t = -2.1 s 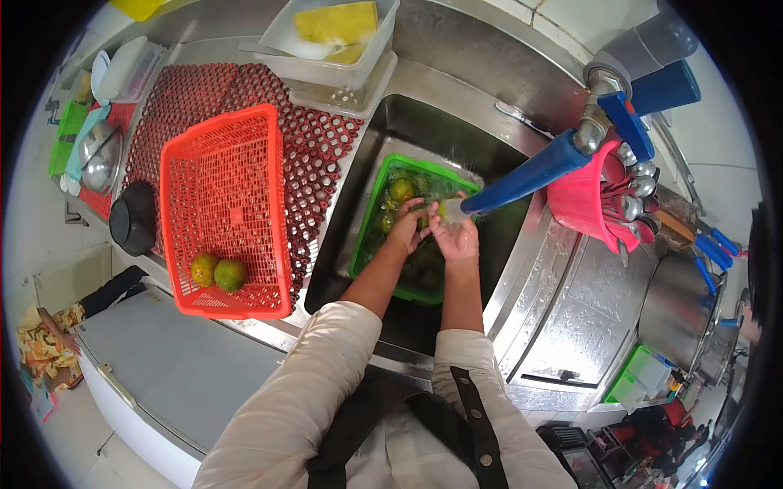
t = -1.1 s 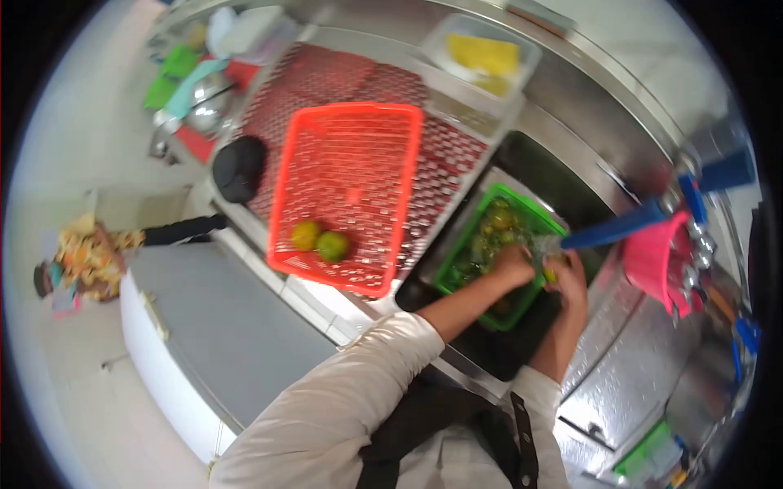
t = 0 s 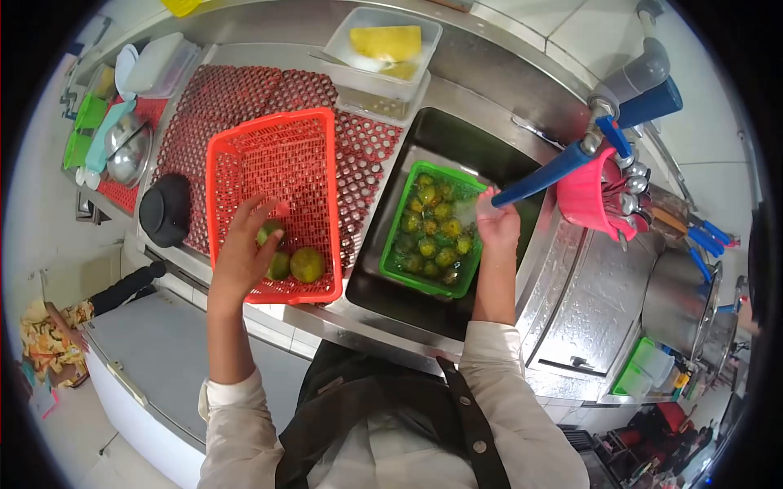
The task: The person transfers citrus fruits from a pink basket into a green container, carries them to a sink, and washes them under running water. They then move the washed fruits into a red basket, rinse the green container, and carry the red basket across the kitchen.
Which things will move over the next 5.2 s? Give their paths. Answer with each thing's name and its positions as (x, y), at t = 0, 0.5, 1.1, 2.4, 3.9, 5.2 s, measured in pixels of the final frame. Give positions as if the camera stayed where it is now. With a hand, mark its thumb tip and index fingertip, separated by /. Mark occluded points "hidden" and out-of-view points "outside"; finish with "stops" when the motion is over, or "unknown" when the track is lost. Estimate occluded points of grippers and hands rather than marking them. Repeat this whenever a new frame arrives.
yellowish citrus fruit: hidden hidden hidden (460, 200) (458, 216) hidden
yellow-green citrus fruit: hidden (438, 194) hidden (487, 215) (486, 231) (436, 220)
left hand: (279, 234)/(278, 206) (434, 267)/(436, 247) (496, 200)/(480, 188) (474, 201)/(468, 192) (457, 193)/(463, 204) (430, 237)/(423, 221)
right hand: (500, 193)/(493, 190) (441, 196)/(441, 184) (506, 195)/(481, 187) (496, 198)/(488, 197) (497, 202)/(484, 203) (432, 217)/(445, 207)

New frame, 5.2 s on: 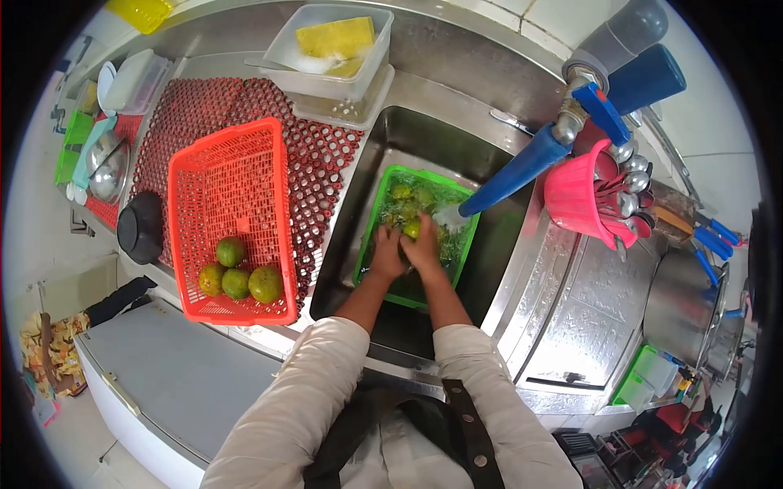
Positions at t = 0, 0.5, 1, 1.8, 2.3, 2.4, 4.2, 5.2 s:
yellow-green citrus fruit: (412, 229) hidden hidden hidden hidden hidden hidden (266, 230)
left hand: (405, 247)/(398, 230) (418, 258)/(429, 223) (404, 263)/(409, 245) (405, 265)/(400, 246) (421, 240)/(410, 238) (426, 249)/(416, 242) (425, 238)/(417, 240) (372, 249)/(403, 251)
right hand: (407, 225)/(422, 214) (592, 167)/(584, 124) (570, 148)/(569, 76) (418, 225)/(423, 220) (418, 225)/(437, 213) (417, 224)/(434, 210) (432, 215)/(435, 222) (406, 241)/(396, 238)

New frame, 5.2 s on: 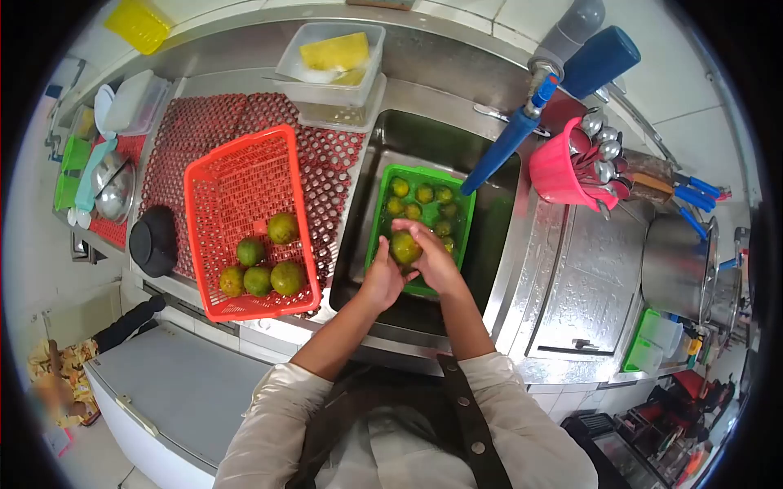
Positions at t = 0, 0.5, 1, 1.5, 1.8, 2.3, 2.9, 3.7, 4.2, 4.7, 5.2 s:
large olive-green citrus fruit: (406, 247) (415, 212) (426, 218) (437, 226) (422, 201) (260, 209) (264, 199) stops
bright green citrus fruit: hidden hidden hidden hidden hidden hidden hidden hidden (413, 239) (345, 228) (245, 216)
left hand: (384, 235)/(411, 236) (406, 292)/(399, 256) (400, 250)/(398, 223) (407, 229)/(404, 236) (426, 262)/(414, 248) (435, 276)/(438, 263) (398, 309)/(396, 283) (401, 280)/(390, 265) (397, 277)/(384, 263) (395, 274)/(382, 261) (401, 268)/(386, 252)
right hand: (414, 224)/(405, 223) (409, 198)/(412, 202) (419, 215)/(434, 210) (429, 207)/(422, 211) (406, 187)/(407, 187) (248, 221)/(232, 196) (402, 237)/(410, 225) (400, 234)/(407, 219) (406, 213)/(399, 225) (392, 223)/(401, 234) (246, 234)/(230, 214)

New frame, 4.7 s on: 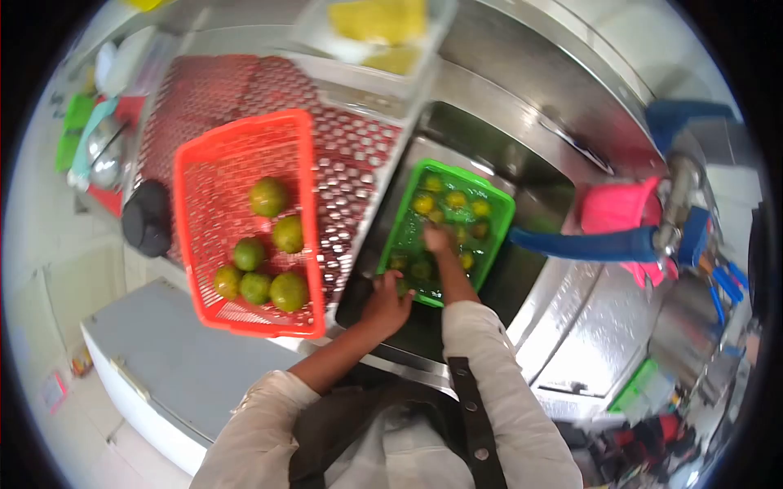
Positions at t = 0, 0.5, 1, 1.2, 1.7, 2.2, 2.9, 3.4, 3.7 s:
bright green citrus fruit: (363, 230) (245, 214) (239, 174) stops
brownish-green citrus fruit: hidden hidden (416, 265) (417, 243) (433, 243) (449, 242) (236, 253) stops
small yellow citrus fruit: hidden hidden hidden hidden hidden hidden (426, 210) (420, 231) hidden
left hand: (410, 292)/(398, 275) (419, 288)/(405, 267) (404, 274)/(410, 254) (397, 271)/(388, 248) (392, 272)/(390, 255) (393, 273)/(389, 258) (389, 274)/(387, 256) stops
right hand: (416, 225)/(423, 236) (240, 262)/(219, 240) (408, 276)/(410, 257) (410, 248)/(417, 233) (427, 206)/(428, 215) (437, 220)/(434, 233) (428, 211)/(431, 195) (417, 215)/(426, 212) (403, 230)/(403, 227)

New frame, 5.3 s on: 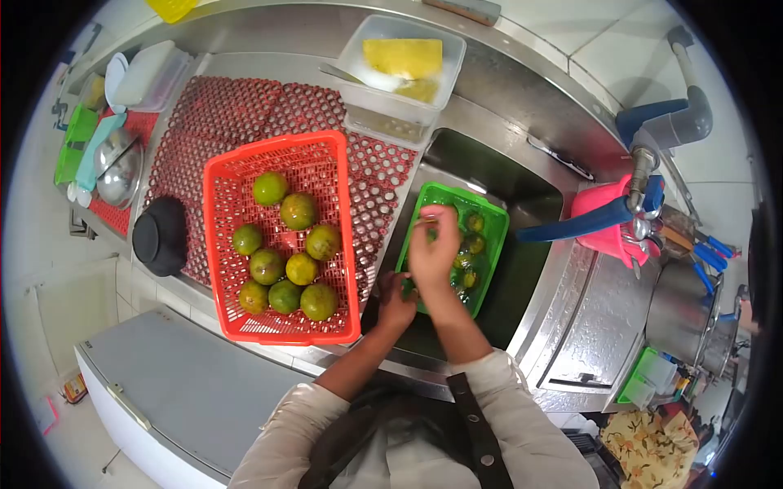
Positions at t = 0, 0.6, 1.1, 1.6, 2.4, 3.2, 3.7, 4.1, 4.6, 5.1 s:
yellow-green citrus fruit: hidden hidden hidden hidden hidden (440, 247) (288, 214) (234, 225) (228, 219) (235, 206)
brown-blemished citrus fruit: hidden hidden hidden hidden (464, 223) (485, 239) (382, 229) (326, 251) (342, 273) (305, 204)
lime-green citrus fruit: hidden hidden hidden hidden (461, 242) (485, 262) (410, 274) (359, 296) (368, 312) (326, 245)
left hand: (403, 288)/(402, 272) (416, 293)/(409, 275) (414, 291)/(409, 273) (447, 279)/(436, 253) (438, 234)/(447, 215) (433, 229)/(464, 248) (300, 254)/(273, 215) (209, 256)/(195, 237) (207, 244)/(185, 227) (222, 226)/(195, 208)
right hand: (413, 227)/(419, 209) (422, 239)/(424, 231) (430, 228)/(429, 230) (454, 226)/(451, 233) (475, 222)/(464, 223) (516, 241)/(488, 239) (417, 228)/(361, 234) (316, 241)/(251, 301) (316, 265)/(254, 317) (275, 217)/(262, 209)

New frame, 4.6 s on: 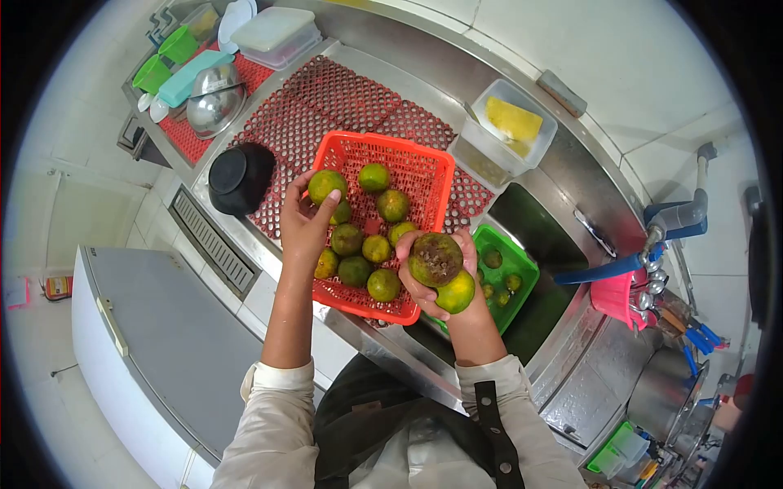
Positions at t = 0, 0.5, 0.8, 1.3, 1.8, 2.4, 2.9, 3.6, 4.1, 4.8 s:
yellow-green citrus fruit: (327, 187) (333, 180) (344, 180) (349, 169) stops
brown-blemished citrus fruit: (436, 259) (413, 199) (410, 183) stops
lime-green citrus fruit: (454, 291) (422, 236) (422, 165) (427, 172) (359, 201) (364, 195) stops
green citrus fruit: hidden hidden hidden hidden hidden hidden (493, 282) (486, 288) (482, 292) (386, 210)
left hand: (338, 192)/(316, 170) (346, 186)/(327, 160) (356, 182)/(346, 155) (430, 192)/(422, 160) (382, 201)/(376, 168) (423, 249)/(431, 236) (460, 340)/(473, 335) (417, 345)/(427, 339) stops
right hand: (459, 232)/(395, 253) (427, 193)/(402, 185) (421, 191)/(434, 169) (508, 257)/(505, 250) (486, 290)/(496, 279) (481, 278)/(487, 272) (508, 277)/(495, 275) (484, 273)/(482, 277) (485, 273)/(481, 278) (478, 241)/(487, 232)

